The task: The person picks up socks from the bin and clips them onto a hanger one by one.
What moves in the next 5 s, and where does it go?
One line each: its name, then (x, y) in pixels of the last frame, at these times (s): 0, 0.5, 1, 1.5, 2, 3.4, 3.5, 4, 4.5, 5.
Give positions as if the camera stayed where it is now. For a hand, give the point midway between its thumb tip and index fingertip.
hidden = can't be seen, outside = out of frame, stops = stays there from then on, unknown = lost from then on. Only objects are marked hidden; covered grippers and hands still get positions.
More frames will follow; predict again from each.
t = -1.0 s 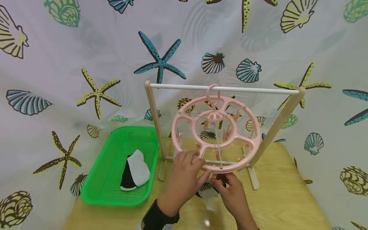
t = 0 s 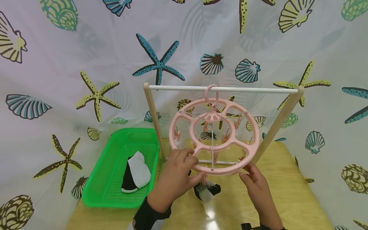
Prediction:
white sock: (139, 169) (139, 169) (139, 169) (139, 169) (139, 169) (139, 169) (139, 169) (140, 162) (141, 153) (143, 140)
left hand: (201, 167) (199, 166) (198, 167) (192, 164) (190, 162) (138, 151) (135, 153) unknown
right hand: (239, 162) (231, 169) (237, 174) (229, 176) (225, 177) (220, 180) stops

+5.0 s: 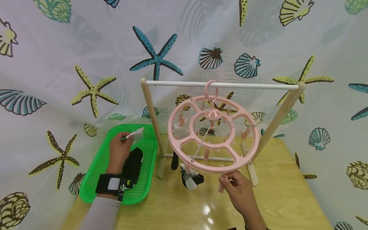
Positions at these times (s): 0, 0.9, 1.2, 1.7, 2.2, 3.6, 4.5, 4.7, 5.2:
white sock: (136, 134) (184, 185) (199, 201) (207, 197) (209, 202) (203, 204) (206, 201) (208, 192) (204, 186)
left hand: (136, 135) (181, 179) (200, 191) (210, 186) (212, 183) (204, 179) (199, 165) stops
right hand: (220, 175) (219, 174) (218, 174) (217, 175) (216, 176) (212, 177) (213, 176) (215, 174) (238, 172)

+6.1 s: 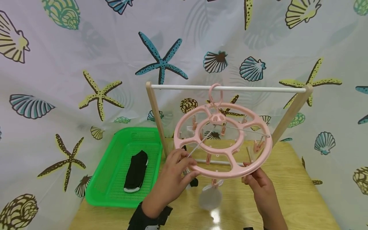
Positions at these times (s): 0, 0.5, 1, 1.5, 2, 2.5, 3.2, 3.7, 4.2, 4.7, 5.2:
plain black sock: (136, 170) (136, 170) (136, 170) (136, 170) (136, 170) (138, 168) (142, 167) (141, 168) (137, 168) (171, 175) (195, 205)
left hand: (198, 167) (196, 166) (193, 164) (160, 149) (138, 150) (138, 155) (138, 158) (136, 160) (140, 152) (163, 167) (192, 190)
right hand: (243, 166) (241, 176) (239, 176) (236, 177) (234, 178) (236, 179) (239, 181) (236, 181) (237, 180) (234, 176) (232, 174)

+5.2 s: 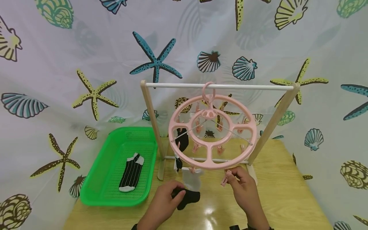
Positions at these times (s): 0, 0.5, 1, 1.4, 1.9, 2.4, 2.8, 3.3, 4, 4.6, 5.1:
plain black sock: (187, 197) (207, 195) (214, 197) (212, 197) (211, 195) (208, 195) (210, 191) (208, 193) (191, 179) stops
left hand: (187, 186) (205, 184) (214, 183) (212, 180) (207, 178) (206, 164) (207, 166) (205, 166) (197, 164) (191, 163) (189, 162)
right hand: (225, 170) (223, 170) (221, 172) (219, 174) (218, 175) (215, 175) (215, 174) (214, 174) (243, 166) (230, 159) (230, 162)

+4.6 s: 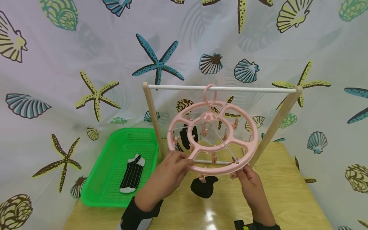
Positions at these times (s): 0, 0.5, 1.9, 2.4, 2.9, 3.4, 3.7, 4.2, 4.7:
black pinstriped sock with white toe and cuff: (132, 174) (132, 174) (132, 174) (132, 174) (134, 174) (137, 173) (137, 174) (144, 158) (159, 171)
left hand: (193, 165) (191, 163) (186, 161) (149, 146) (134, 156) (135, 162) (136, 162) (147, 149) (161, 165)
right hand: (232, 161) (232, 164) (226, 171) stops

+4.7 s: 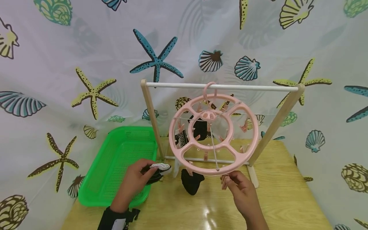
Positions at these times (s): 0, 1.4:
black pinstriped sock with white toe and cuff: (158, 172) (213, 196)
left hand: (160, 164) (216, 183)

